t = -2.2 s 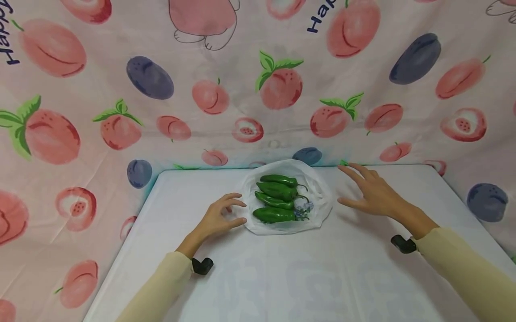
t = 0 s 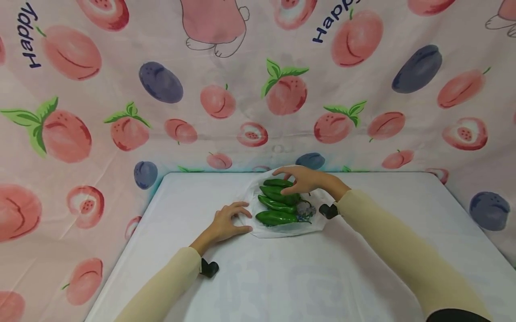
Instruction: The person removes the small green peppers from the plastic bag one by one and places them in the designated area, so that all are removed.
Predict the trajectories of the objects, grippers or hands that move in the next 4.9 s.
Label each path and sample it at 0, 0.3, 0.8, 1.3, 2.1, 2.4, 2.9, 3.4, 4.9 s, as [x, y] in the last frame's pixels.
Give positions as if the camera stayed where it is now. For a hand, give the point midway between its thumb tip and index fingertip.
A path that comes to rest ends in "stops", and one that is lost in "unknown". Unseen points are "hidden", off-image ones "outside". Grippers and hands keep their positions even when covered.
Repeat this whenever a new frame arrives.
plump green pepper: [282, 194] [282, 194] [282, 195] [282, 194] [281, 192] [282, 191] [284, 190] [289, 188] [324, 182]
right hand: [278, 184] [275, 187] [274, 192] [274, 192] [274, 189] [274, 189] [278, 186] [285, 186] [320, 179]

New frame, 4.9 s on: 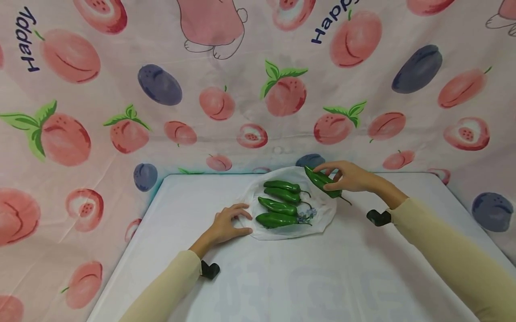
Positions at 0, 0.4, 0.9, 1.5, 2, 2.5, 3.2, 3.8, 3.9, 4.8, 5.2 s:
plump green pepper: [324, 183] [330, 182] [340, 173] [343, 178] [343, 185] [344, 192] stops
right hand: [320, 180] [329, 179] [338, 176] [340, 180] [340, 183] [341, 185] [342, 185] [341, 185] [341, 185] [345, 183] [345, 181]

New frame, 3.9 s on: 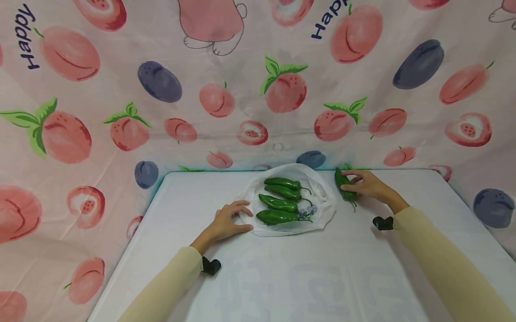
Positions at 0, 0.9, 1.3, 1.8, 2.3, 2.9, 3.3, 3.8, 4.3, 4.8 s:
right hand: [342, 181] [345, 180] [346, 177] [342, 176] [329, 173] [313, 174] [302, 176] [293, 181] [286, 183] [284, 182]

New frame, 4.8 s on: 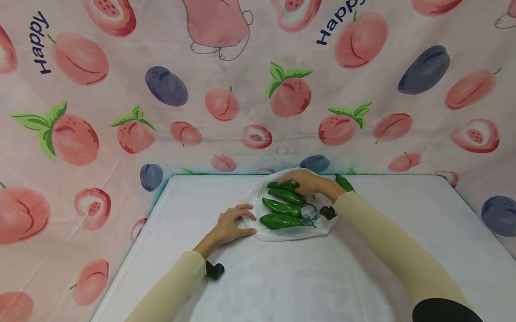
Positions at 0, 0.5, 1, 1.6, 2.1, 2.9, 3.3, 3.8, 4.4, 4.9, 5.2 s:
slender green pepper: [285, 186] [285, 186] [286, 186] [289, 187] [292, 189] [294, 188] [300, 187] [313, 185] [333, 184] [349, 184] [357, 184]
right hand: [288, 187] [286, 188] [286, 189] [290, 190] [293, 191] [294, 191] [300, 189] [311, 187] [332, 187] [347, 186] [355, 186]

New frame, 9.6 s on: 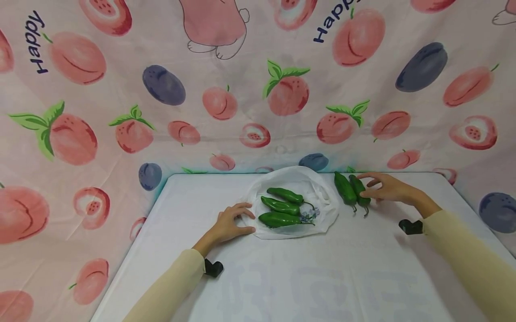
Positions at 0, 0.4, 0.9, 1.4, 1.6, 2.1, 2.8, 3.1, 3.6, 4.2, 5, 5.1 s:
right hand: [359, 186] [361, 180] [362, 174] [359, 172] [356, 172] [344, 172] [326, 173] [320, 174] [307, 177] [289, 183] [281, 190] [281, 191]

